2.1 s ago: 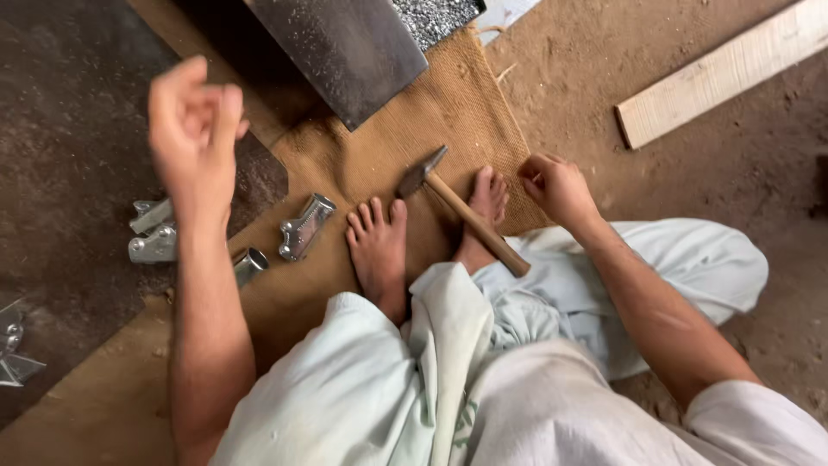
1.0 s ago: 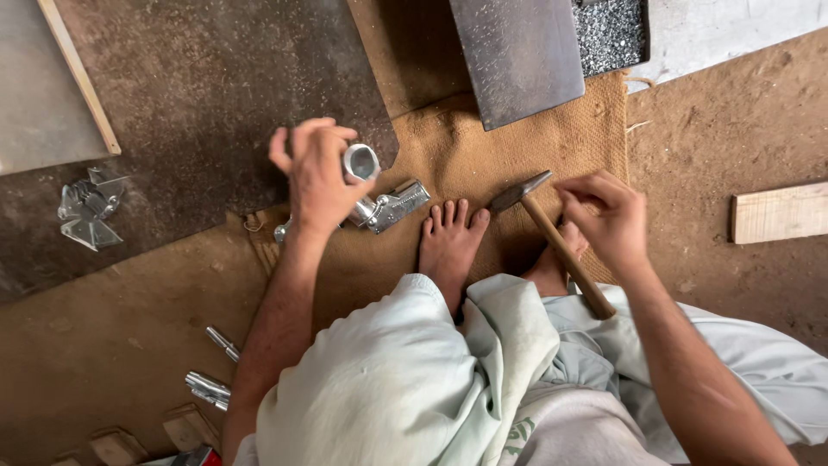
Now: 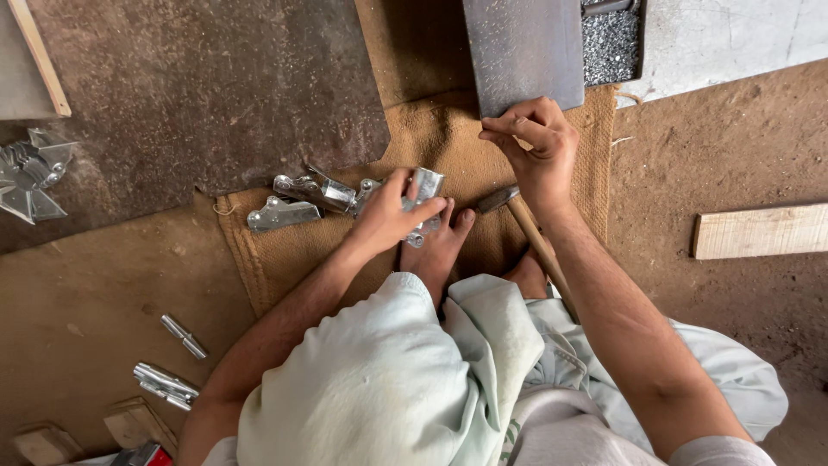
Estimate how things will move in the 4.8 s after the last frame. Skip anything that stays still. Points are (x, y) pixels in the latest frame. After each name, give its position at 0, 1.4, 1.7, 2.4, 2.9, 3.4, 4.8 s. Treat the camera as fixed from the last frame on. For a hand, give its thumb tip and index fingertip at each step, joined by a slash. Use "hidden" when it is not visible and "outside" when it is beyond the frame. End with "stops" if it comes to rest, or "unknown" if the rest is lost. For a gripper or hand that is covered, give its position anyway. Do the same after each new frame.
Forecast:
wooden-handled hammer: (528, 228) (556, 215) (578, 209) (550, 189) (544, 157) (563, 178) (564, 201)
shiny metal socket bracket: (422, 197) (480, 131) stops
left hand: (442, 203)/(414, 194) (491, 138)/(468, 125) (492, 138)/(466, 123) (493, 135)/(467, 111) (489, 138)/(464, 108) (496, 148)/(467, 112) (495, 141)/(468, 113)
right hand: (482, 134)/(487, 116) (571, 258)/(574, 269) (562, 238)/(577, 236) (564, 221)/(575, 223) (558, 213)/(571, 214) (568, 231)/(588, 232) (558, 222)/(568, 243)

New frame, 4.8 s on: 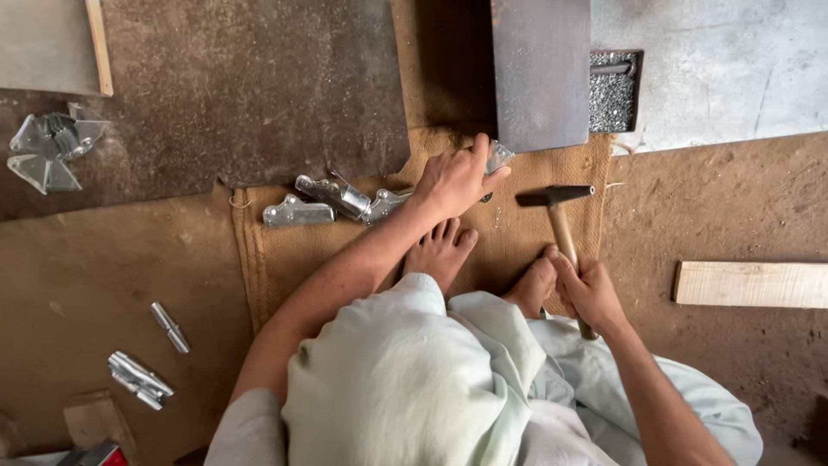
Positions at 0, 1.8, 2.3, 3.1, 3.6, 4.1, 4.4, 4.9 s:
wooden-handled hammer: (561, 233) hidden hidden (538, 244) (556, 134) (550, 129) (544, 126) (552, 158)
shiny metal socket bracket: (495, 157) hidden hidden (502, 88) (490, 88) (486, 78) (483, 75) (456, 82)
left hand: (503, 171)/(480, 145) (453, 156)/(444, 144) (455, 135)/(442, 109) (518, 116)/(514, 78) (518, 109)/(506, 71) (518, 97)/(510, 68) (511, 96)/(504, 63) (471, 103)/(465, 91)

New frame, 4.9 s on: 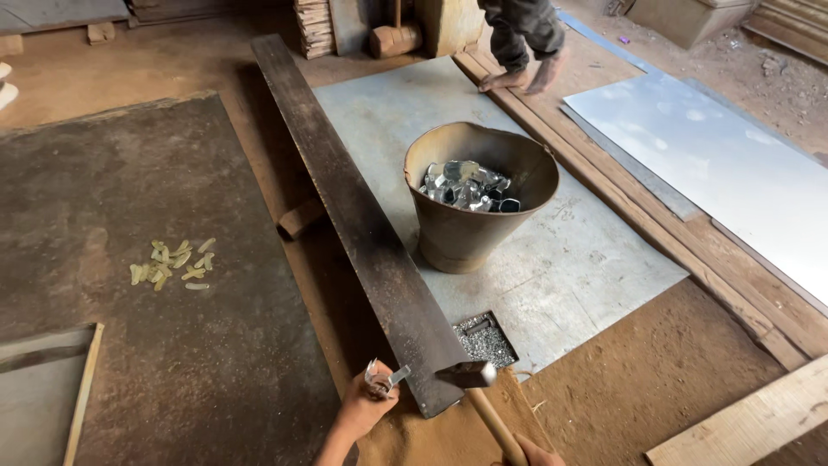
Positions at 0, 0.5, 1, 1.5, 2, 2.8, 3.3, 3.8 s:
wooden-handled hammer: (473, 409) (492, 428) (491, 447) (500, 448) (478, 440) outside hidden hidden
shiny metal socket bracket: (382, 382) (391, 405) (405, 423) (406, 423) (407, 422) (366, 412) outside (444, 457)
left hand: (399, 393)/(391, 385) (410, 417)/(408, 407) (419, 433)/(414, 421) (420, 434)/(414, 421) (423, 434)/(416, 422) (382, 425)/(379, 427) outside unknown

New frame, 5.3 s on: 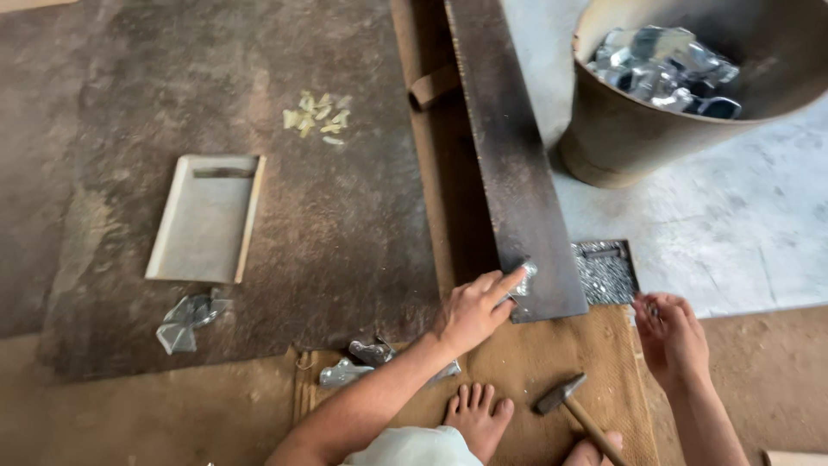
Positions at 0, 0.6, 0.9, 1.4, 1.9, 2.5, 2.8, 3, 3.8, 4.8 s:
wooden-handled hammer: (582, 417) (582, 417) (579, 416) (591, 371) (606, 355) (593, 415) (583, 429) (583, 429) (593, 425) (674, 382)
shiny metal socket bracket: (520, 278) (514, 257) (524, 280) (533, 293) (540, 295) (533, 299) (520, 304) (509, 295) (524, 300) (522, 308)
left hand: (513, 302)/(522, 265) (508, 282)/(501, 240) (521, 303)/(522, 262) (528, 315)/(532, 273) (527, 318)/(537, 277) (521, 318)/(533, 280) (508, 329)/(512, 287) (504, 318)/(503, 277) (515, 321)/(515, 282) (516, 328)/(521, 288)
right hand: (658, 301)/(652, 300) (536, 304)/(553, 302) (587, 426)/(616, 423) (593, 432)/(605, 451) (599, 386)/(616, 395) (590, 425)/(603, 441) (586, 386)/(585, 380) (561, 332)/(566, 328) outside (617, 404)/(609, 420)

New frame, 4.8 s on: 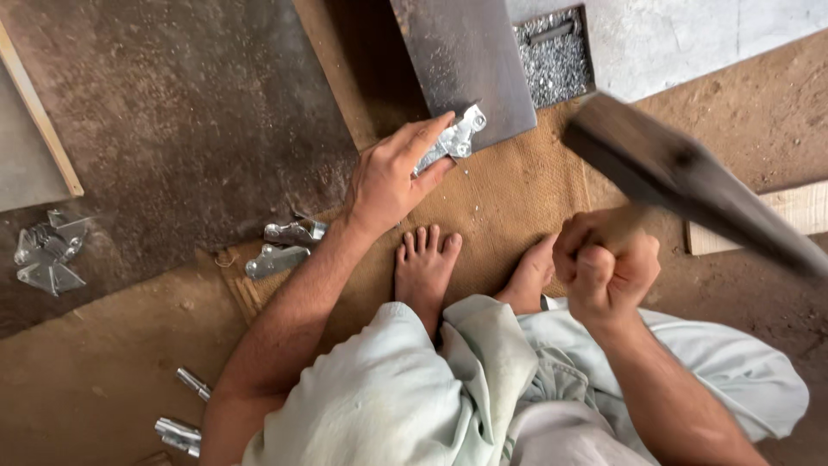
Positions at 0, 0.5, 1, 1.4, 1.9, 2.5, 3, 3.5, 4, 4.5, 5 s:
wooden-handled hammer: (640, 201) (525, 235) (514, 255) (514, 255) (514, 255) (520, 185) (547, 188) (512, 165) (595, 235) (528, 240) (528, 240)
shiny metal socket bracket: (453, 137) (449, 135) (371, 177) (386, 138) (430, 90) (440, 92) (442, 94) (443, 93) (442, 95) (436, 138) (404, 136)
left hand: (450, 164)/(447, 111) (442, 162)/(441, 107) (337, 129)/(367, 131) (356, 95)/(373, 100) (419, 57)/(422, 66) (448, 75)/(433, 73) (451, 72)/(435, 70) (455, 72)/(438, 68) (450, 78)/(436, 73) (433, 106)/(426, 113) (391, 102)/(394, 112)
right hand: (568, 228)/(558, 240) (546, 239)/(546, 244) (489, 165)/(491, 160) (476, 122)/(472, 117) (497, 162)/(503, 152) (537, 235)/(542, 253) (534, 213)/(547, 220) (532, 215)/(550, 221) (522, 214)/(531, 229) (545, 226)/(546, 231) (471, 137)/(478, 133)

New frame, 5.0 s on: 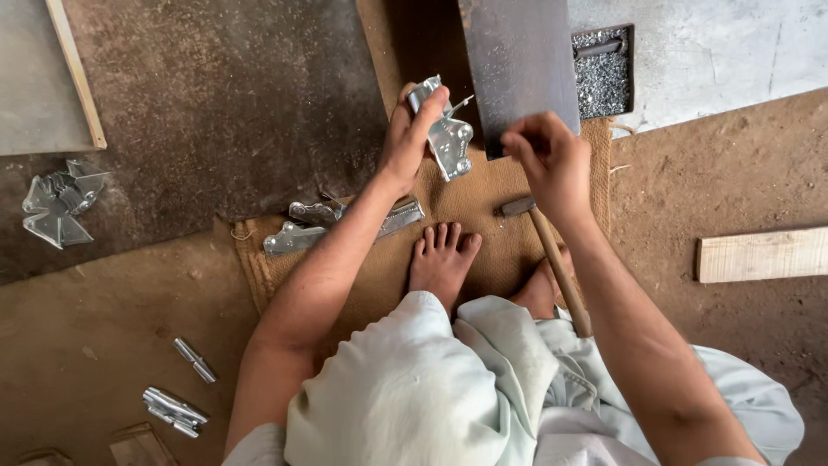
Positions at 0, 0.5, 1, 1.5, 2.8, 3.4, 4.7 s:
wooden-handled hammer: (549, 249) (549, 249) (549, 249) (549, 249) (549, 249) (549, 249) (541, 166)
shiny metal socket bracket: (444, 129) (455, 114) (453, 111) (466, 110) (446, 113) (446, 117) (482, 115)
left hand: (438, 94)/(436, 105) (448, 77)/(447, 82) (447, 72)/(448, 72) (465, 77)/(458, 81) (441, 77)/(439, 78) (442, 80)/(440, 81) (504, 88)/(477, 93)
right hand: (511, 139)/(518, 136) (495, 122)/(511, 120) (493, 120)/(509, 119) (565, 171)/(566, 173) (548, 135)/(556, 130) (513, 145)/(517, 138) (546, 214)/(559, 221)

